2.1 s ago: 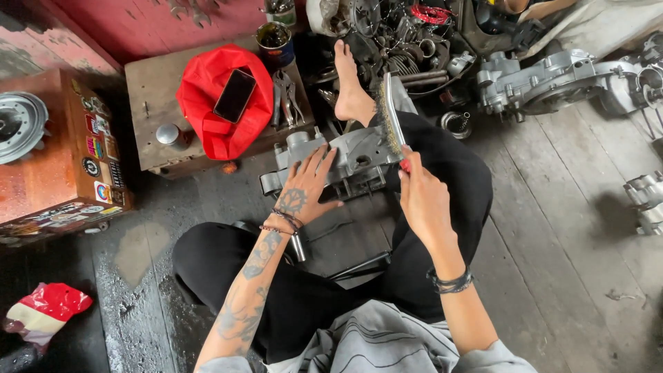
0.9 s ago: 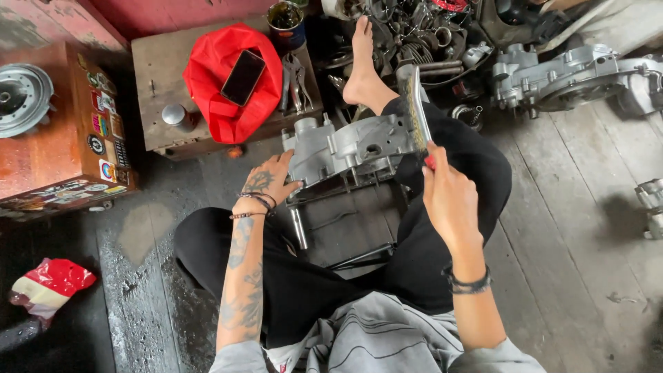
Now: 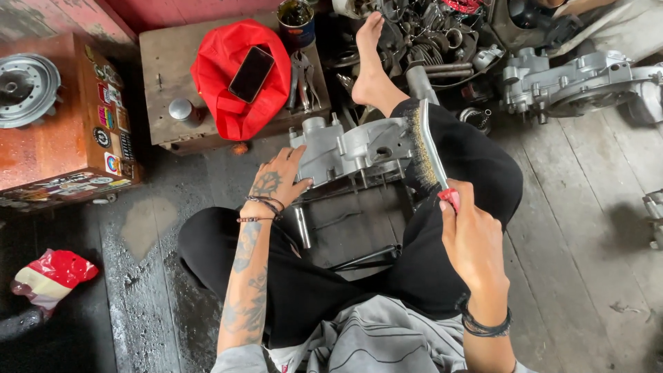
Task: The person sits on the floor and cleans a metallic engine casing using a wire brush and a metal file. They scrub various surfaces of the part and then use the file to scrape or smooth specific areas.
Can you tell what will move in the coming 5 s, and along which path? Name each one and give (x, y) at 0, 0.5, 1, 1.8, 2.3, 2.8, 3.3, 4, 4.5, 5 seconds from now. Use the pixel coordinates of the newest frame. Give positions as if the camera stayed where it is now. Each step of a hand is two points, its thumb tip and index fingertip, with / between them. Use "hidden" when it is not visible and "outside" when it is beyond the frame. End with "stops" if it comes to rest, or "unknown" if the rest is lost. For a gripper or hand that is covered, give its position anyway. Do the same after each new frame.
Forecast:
red-handled wire brush: (434, 161) (426, 163) (403, 137) (394, 135) (387, 127) (387, 127) (397, 133) (475, 149) (424, 150) (432, 133)
left hand: (310, 180)/(304, 148) (368, 196)/(358, 126) (364, 199)/(356, 129) (370, 193)/(355, 132) (370, 192)/(356, 130) (371, 192)/(357, 131) (369, 191)/(357, 132) (338, 217)/(333, 170) (359, 89)/(355, 88) (348, 125)/(352, 132)
right hand: (448, 205)/(446, 190) (436, 208)/(437, 191) (418, 178)/(417, 165) (413, 180)/(405, 156) (406, 170)/(398, 146) (400, 171)/(396, 147) (409, 175)/(405, 155) (463, 203)/(480, 163) (444, 182)/(459, 159) (460, 119)/(470, 105)

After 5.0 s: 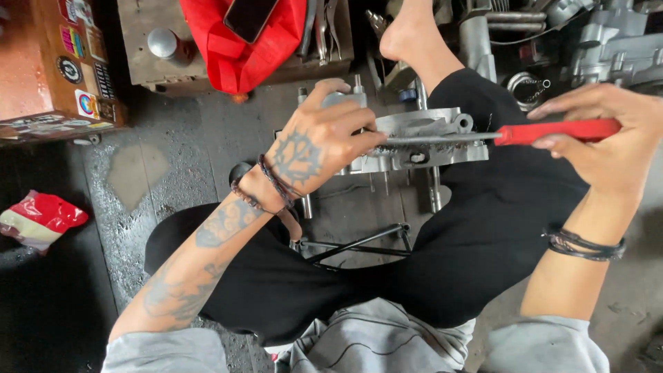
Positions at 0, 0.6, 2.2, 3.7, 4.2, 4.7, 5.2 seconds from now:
red-handled wire brush: (482, 137) (450, 126) (634, 269) (594, 261) stops
flat metal file: hidden hidden hidden (350, 246) (444, 131) (534, 79) (483, 85)
left hand: (373, 125)/(377, 138) (346, 151)/(344, 151) (338, 216)/(338, 197) (347, 251)/(336, 241) (463, 154)/(455, 142) (432, 178)/(432, 72) (400, 189)/(420, 98)
right hand: (530, 131)/(550, 111) (497, 120)/(561, 75) outside outside/(562, 2) (578, 94)/(482, 71) (495, 87)/(508, 95) (435, 114)/(477, 91)

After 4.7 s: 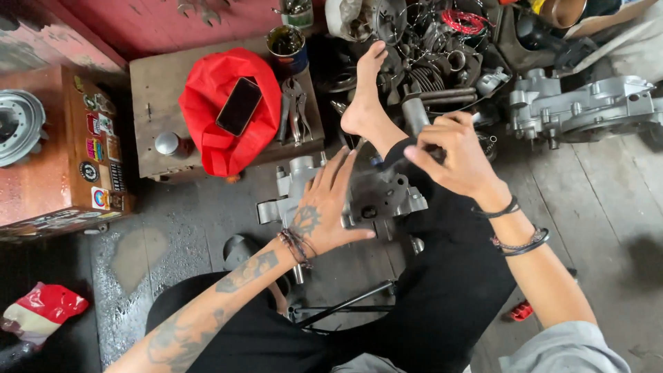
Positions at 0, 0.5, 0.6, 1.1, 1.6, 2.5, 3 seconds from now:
flat metal file: (435, 148) (404, 154) (397, 162) (417, 207) (428, 205) (412, 237) (415, 216)
left hand: (374, 231)/(356, 151) (353, 244)/(360, 169) (351, 243)/(360, 170) (348, 242)/(359, 167) stops
right hand: (408, 157)/(422, 160) (373, 180)/(402, 159) (369, 186)/(398, 165) (394, 207)/(415, 207) (404, 201)/(428, 203) (412, 229)/(405, 204) (411, 213)/(401, 194)

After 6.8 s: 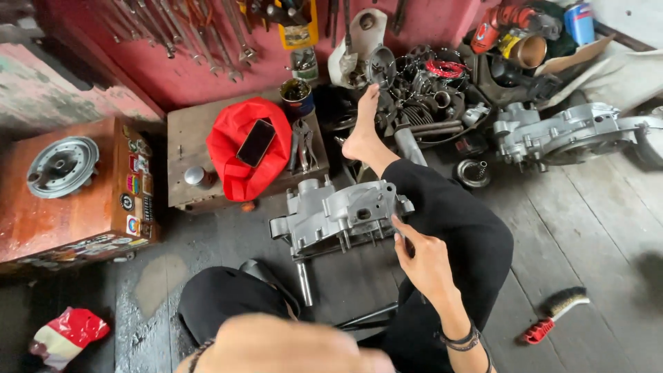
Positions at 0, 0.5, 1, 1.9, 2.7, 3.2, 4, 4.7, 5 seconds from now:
flat metal file: (408, 245) (406, 255) (441, 175) (484, 179) (418, 203) (436, 179) (398, 243) (397, 252) (396, 239)
left hand: outside/(328, 335) (376, 248)/(348, 181) (357, 235)/(345, 187) (354, 240)/(334, 198) (352, 239)/(338, 198) (353, 231)/(343, 192) stops
right hand: (399, 238)/(390, 222) (400, 244)/(391, 230) (432, 171)/(426, 161) (477, 174)/(461, 205) (413, 203)/(408, 196) (422, 175)/(419, 169) (393, 232)/(394, 223) (395, 238)/(392, 230) (396, 219)/(392, 210)

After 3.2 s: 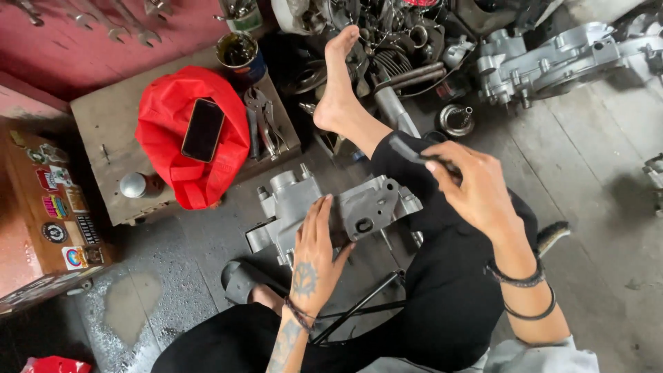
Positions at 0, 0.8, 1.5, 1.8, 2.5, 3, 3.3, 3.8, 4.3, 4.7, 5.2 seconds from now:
flat metal file: (448, 168) (406, 246) (408, 260) (406, 246) (407, 245) (422, 282) (418, 259) (406, 260) (402, 249) (399, 258) (404, 269)
left hand: (351, 240)/(331, 199) (350, 242)/(331, 199) (349, 242)/(331, 202) (350, 240)/(331, 203) (351, 239)/(333, 202) (348, 239)/(334, 203) (348, 241)/(334, 204) (348, 241)/(333, 202) (349, 241)/(334, 203) (347, 242)/(334, 203) (351, 250)/(344, 214)
right hand: (429, 164)/(424, 156) (399, 235)/(397, 222) (404, 245)/(397, 233) (402, 223)/(395, 210) (402, 226)/(397, 209) (410, 260)/(397, 244) (419, 237)/(411, 215) (406, 235)/(395, 218) (406, 225)/(398, 207) (404, 241)/(396, 220) (407, 256)/(400, 232)

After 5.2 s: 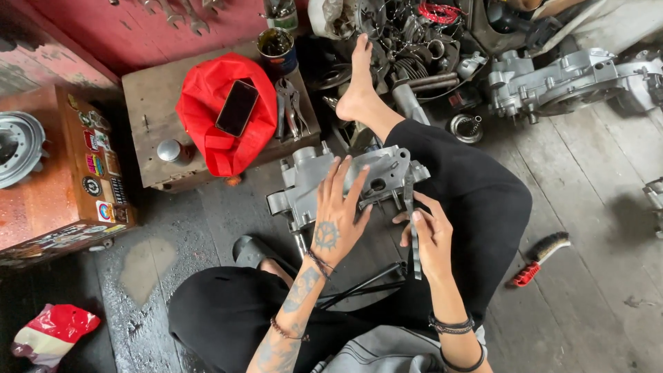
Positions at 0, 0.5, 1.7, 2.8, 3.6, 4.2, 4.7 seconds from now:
flat metal file: (413, 226) (409, 228) (450, 213) (488, 186) (495, 222) (438, 215) (408, 227)
left hand: (368, 204)/(367, 166) (396, 223)/(401, 195) (364, 200)/(367, 187) (366, 203)/(371, 188) (366, 206)/(371, 190) stops
right hand: (417, 213)/(413, 193) (411, 211)/(407, 192) (426, 208)/(430, 210) (472, 184)/(469, 176) (493, 221)/(476, 215) (409, 199)/(423, 206) (414, 221)/(409, 225)

